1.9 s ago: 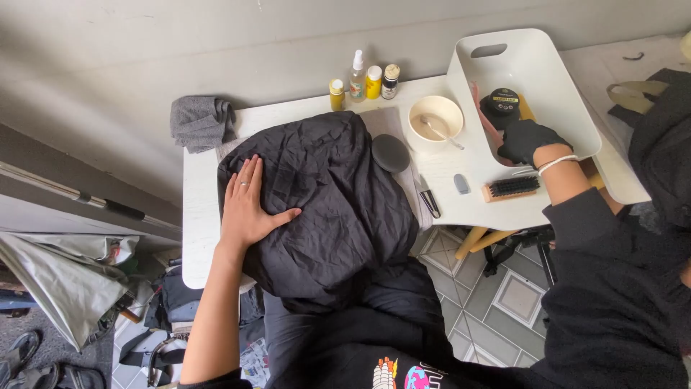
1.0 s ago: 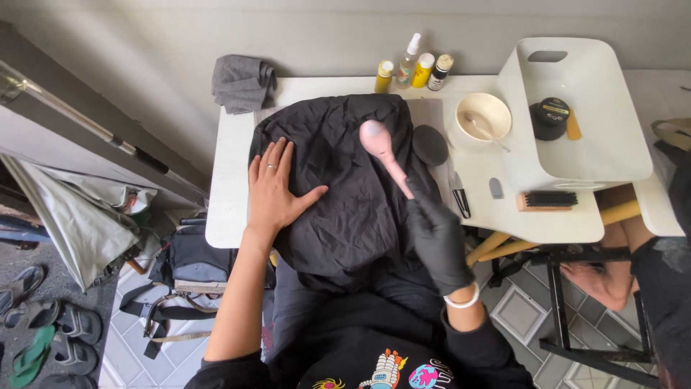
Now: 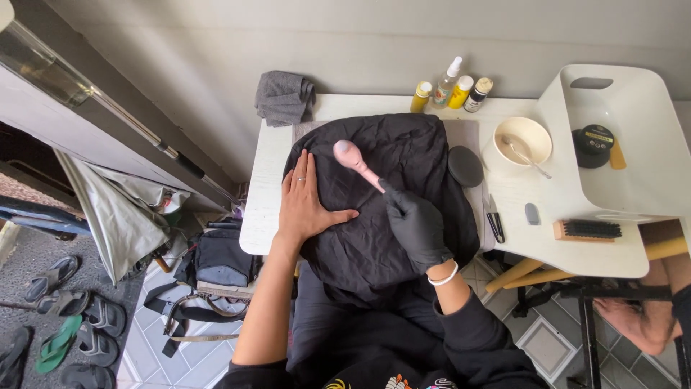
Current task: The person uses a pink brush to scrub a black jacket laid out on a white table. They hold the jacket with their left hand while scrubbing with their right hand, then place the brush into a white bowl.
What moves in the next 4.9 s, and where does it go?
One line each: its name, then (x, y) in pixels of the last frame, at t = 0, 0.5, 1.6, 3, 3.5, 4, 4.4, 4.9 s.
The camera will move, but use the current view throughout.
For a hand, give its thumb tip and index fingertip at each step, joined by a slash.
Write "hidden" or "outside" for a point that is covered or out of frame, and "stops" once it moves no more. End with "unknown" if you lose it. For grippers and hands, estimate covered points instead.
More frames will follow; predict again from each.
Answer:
pink scrub brush: (368, 174) (366, 177) (393, 175) (356, 154) (350, 185) (351, 192) (361, 189) (355, 204)
left hand: (358, 216)/(312, 154) (357, 215)/(318, 155) (313, 193)/(327, 225) (354, 211)/(291, 179) stops
right hand: (387, 206)/(384, 191) (379, 195)/(376, 183) (410, 203)/(409, 189) (375, 173)/(372, 160) (368, 193)/(366, 181) (363, 192)/(362, 181) (377, 200)/(377, 186) (369, 208)/(368, 195)

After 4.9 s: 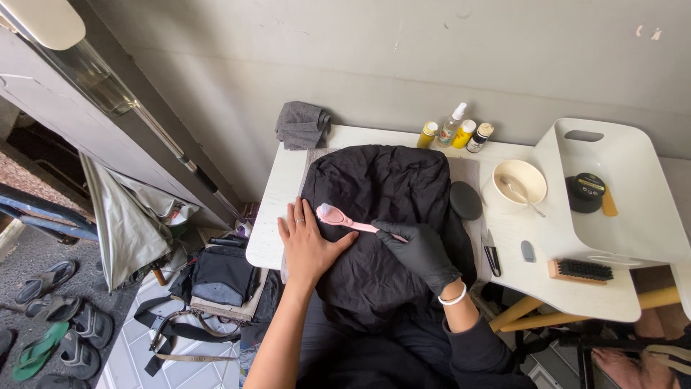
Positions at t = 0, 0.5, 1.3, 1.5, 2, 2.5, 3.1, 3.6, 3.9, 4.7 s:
pink scrub brush: (360, 226) (359, 214) (352, 181) (338, 193) (377, 172) (379, 185) (399, 184) (403, 190) (407, 193) (391, 222)
left hand: (359, 235)/(306, 201) (358, 237)/(302, 200) (358, 237)/(293, 195) (358, 237)/(294, 196) (359, 235)/(319, 197) (360, 234)/(314, 199) stops
right hand: (373, 231)/(372, 219) (377, 224)/(373, 211) (368, 190)/(364, 181) (358, 197)/(355, 186) (395, 189)/(394, 176) (392, 201)/(393, 188) (410, 204)/(415, 190) (410, 210)/(418, 198) (421, 217)/(428, 199) (427, 223)/(430, 214)

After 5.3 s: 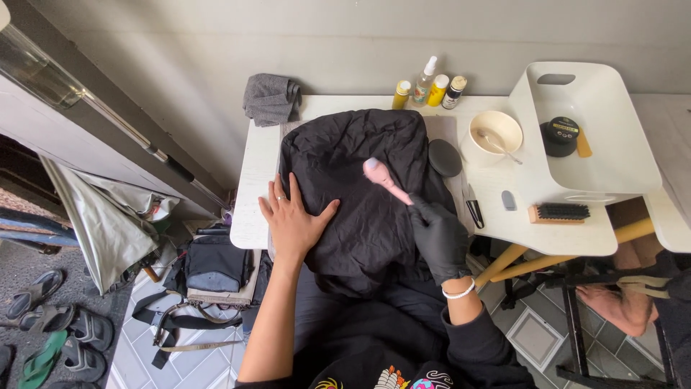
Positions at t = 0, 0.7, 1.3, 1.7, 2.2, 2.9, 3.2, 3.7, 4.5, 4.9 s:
pink scrub brush: (395, 190) (380, 179) (349, 198) (356, 183) (347, 184) (347, 153) (339, 153) (338, 156) (358, 137) (358, 153)
left hand: (340, 201)/(292, 175) (344, 211)/(285, 173) (293, 195)/(277, 170) (287, 212)/(270, 175) (297, 202)/(271, 173) (348, 240)/(340, 223) (321, 220)/(316, 208) (320, 209)/(311, 205) (339, 198)/(305, 167) (338, 196)/(304, 167)
right hand: (409, 214)/(407, 201) (396, 200)/(394, 187) (368, 215)/(366, 202) (371, 200)/(370, 186) (366, 200)/(362, 187) (368, 167)/(360, 157) (360, 161)/(352, 149) (357, 157)/(353, 148) (377, 154)/(373, 140) (377, 167)/(374, 154)

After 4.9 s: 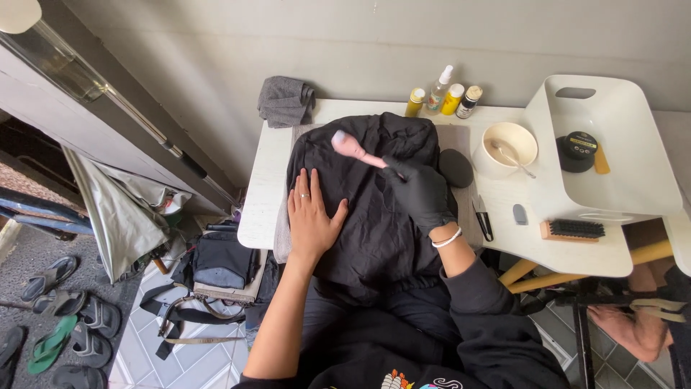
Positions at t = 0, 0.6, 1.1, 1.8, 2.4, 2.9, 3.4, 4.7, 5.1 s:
pink scrub brush: (368, 159) (395, 153) (413, 175) (417, 206) (435, 208) (436, 211) (435, 213) (421, 187) (418, 179)
left hand: (346, 201)/(314, 171) (346, 198)/(306, 175) (368, 194)/(343, 164) (351, 204)/(335, 163) (396, 235)/(367, 181) (397, 237)/(366, 181) (398, 242)/(367, 181) (395, 249)/(363, 184) (395, 249)/(363, 184)
right hand: (387, 173)/(384, 160) (410, 176)/(412, 162) (428, 199)/(429, 181) (433, 225)/(435, 216) (449, 236)/(454, 223) (451, 239)/(457, 221) (446, 240)/(453, 228) (430, 208)/(445, 194) (431, 201)/(435, 187)

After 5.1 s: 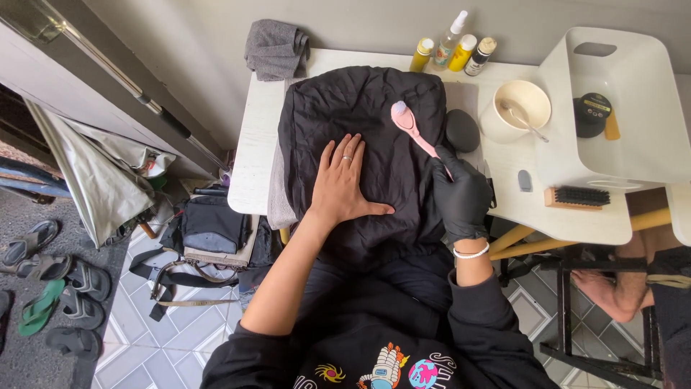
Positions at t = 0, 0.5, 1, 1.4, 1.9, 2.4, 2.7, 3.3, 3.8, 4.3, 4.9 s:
pink scrub brush: (421, 140) (401, 148) (414, 131) (408, 131) (404, 134) (391, 155) (409, 144) (415, 150) (373, 180) (367, 193) (367, 193)
left hand: (394, 215)/(362, 145) (394, 215)/(363, 145) (393, 214)/(364, 145) (392, 216)/(364, 146) (367, 167)/(339, 132) (364, 174)/(340, 131) (363, 176)/(338, 130) (363, 178)/(336, 128) (342, 171)/(324, 148) (360, 196)/(320, 148) (366, 206)/(316, 148)
right hand: (434, 164)/(438, 149) (425, 158)/(434, 144) (420, 153)/(432, 138) (416, 151)/(426, 137) (421, 159)/(423, 144) (410, 172)/(412, 157) (424, 165)/(427, 150) (428, 174)/(432, 160) (395, 206)/(389, 194) (392, 206)/(388, 192) (387, 210)/(388, 196)

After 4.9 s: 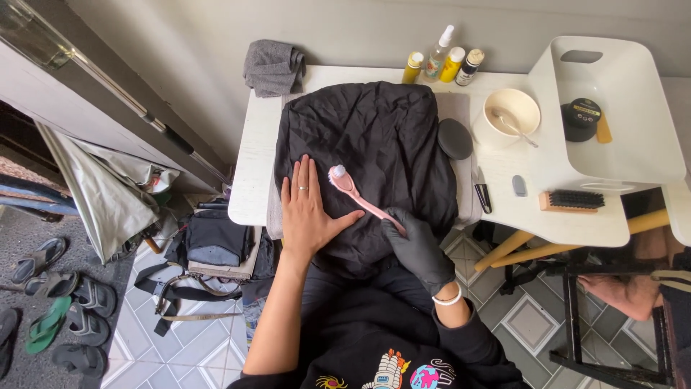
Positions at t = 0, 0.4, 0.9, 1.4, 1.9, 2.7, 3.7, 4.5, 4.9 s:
pink scrub brush: (365, 203) (389, 188) (406, 179) (404, 175) (370, 176) (343, 186) (335, 211) (352, 195) (345, 200)
left hand: (364, 216)/(313, 161) (364, 215)/(313, 161) (363, 216)/(312, 161) (361, 218)/(308, 159) (323, 184)/(285, 174) (283, 179)/(291, 180) (285, 178)/(284, 176) (281, 178)/(283, 174) (292, 186)/(283, 172)
right hand: (385, 219)/(386, 205) (404, 209)/(403, 204) (421, 202)/(414, 198) (407, 201)/(411, 183) (376, 196)/(380, 181) (356, 203)/(361, 189) (342, 226)/(347, 213) (356, 214)/(362, 199) (352, 209)/(358, 197)

